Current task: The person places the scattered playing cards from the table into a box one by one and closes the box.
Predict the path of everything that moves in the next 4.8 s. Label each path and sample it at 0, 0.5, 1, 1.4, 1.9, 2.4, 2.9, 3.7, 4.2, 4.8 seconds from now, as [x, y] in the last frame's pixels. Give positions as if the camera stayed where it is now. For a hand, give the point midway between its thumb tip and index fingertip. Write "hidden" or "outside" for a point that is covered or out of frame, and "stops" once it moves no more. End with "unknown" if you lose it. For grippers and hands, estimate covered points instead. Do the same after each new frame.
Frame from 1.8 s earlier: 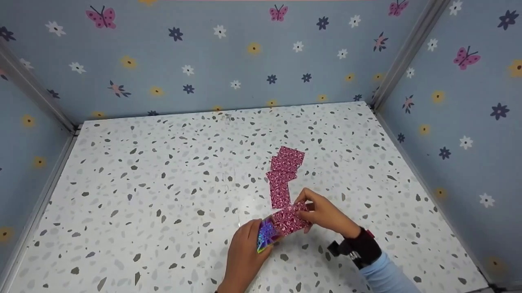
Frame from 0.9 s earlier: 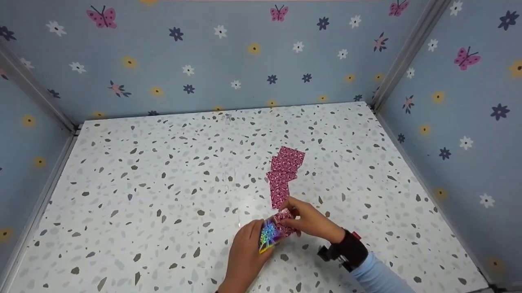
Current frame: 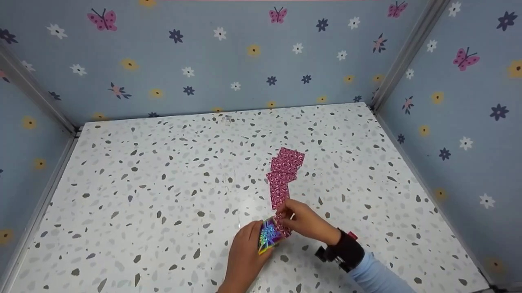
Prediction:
right hand: [273, 214] [270, 215] [277, 192] [298, 161] [298, 148] [293, 149] [292, 154] [296, 152] [298, 150] [291, 157]

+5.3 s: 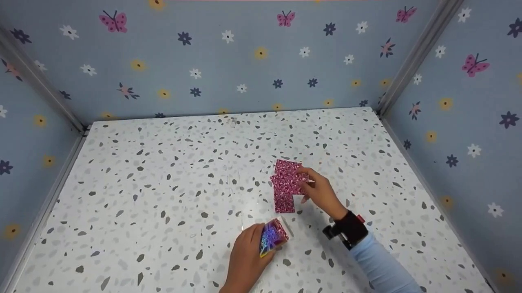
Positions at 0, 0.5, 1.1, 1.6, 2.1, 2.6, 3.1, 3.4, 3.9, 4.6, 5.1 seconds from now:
pink patterned playing card: [294, 183] [287, 198] [290, 210] [290, 220] [289, 223] [290, 223] [288, 225] [285, 226] [282, 227] stops
right hand: [291, 173] [287, 188] [289, 201] [289, 207] [289, 209] [291, 209] [285, 213] [280, 213] [277, 214] [278, 213] [272, 218]

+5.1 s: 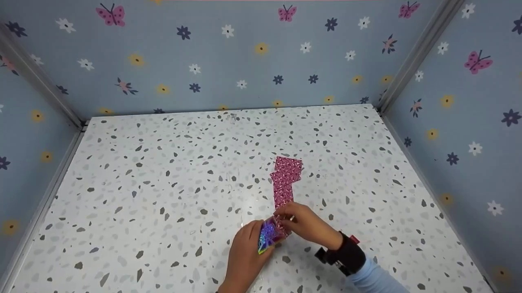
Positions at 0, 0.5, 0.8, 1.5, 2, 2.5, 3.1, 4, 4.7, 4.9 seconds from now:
pink patterned playing card: [289, 165] [289, 165] [289, 165] [289, 165] [288, 165] [288, 164] [288, 165] [285, 173] [286, 187] [286, 190]
right hand: [272, 215] [272, 204] [281, 182] [290, 156] [288, 161] [288, 162] [288, 162] [284, 174] [288, 181] [289, 186]

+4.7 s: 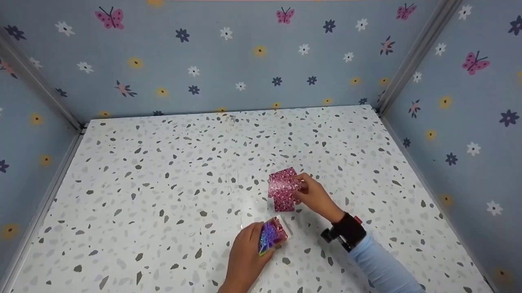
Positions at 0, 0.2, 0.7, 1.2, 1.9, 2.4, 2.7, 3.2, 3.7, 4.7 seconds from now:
pink patterned playing card: [285, 189] [285, 191] [293, 199] [290, 213] [290, 223] [289, 223] [287, 224] [283, 227] [285, 225] [281, 230]
right hand: [287, 183] [288, 187] [295, 187] [292, 202] [292, 210] [289, 211] [285, 211] [280, 214] [285, 209] [275, 218]

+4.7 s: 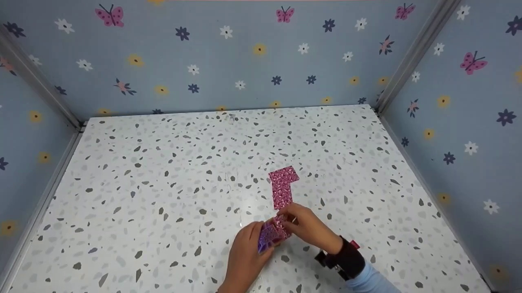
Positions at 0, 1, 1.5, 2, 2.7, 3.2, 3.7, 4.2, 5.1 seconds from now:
pink patterned playing card: [284, 176] [284, 176] [284, 176] [284, 176] [282, 176] [283, 178] [285, 177] [284, 177] [289, 193]
right hand: [274, 216] [273, 206] [281, 178] [279, 169] [279, 172] [284, 176] [285, 176] [286, 173] [285, 184]

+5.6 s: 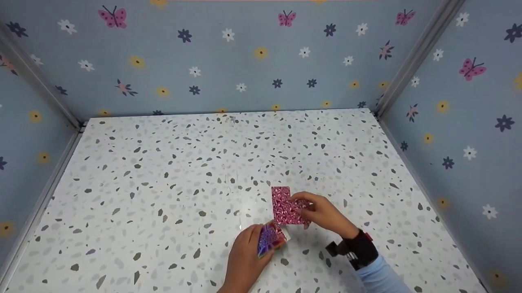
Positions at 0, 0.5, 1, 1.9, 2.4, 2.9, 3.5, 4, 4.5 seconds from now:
pink patterned playing card: [291, 212] [294, 215] [292, 224] [294, 230] [289, 230] [284, 231] [288, 229] [281, 232] [279, 232]
right hand: [287, 202] [289, 206] [288, 213] [287, 218] [281, 218] [276, 217] [283, 215] [275, 220] [273, 221]

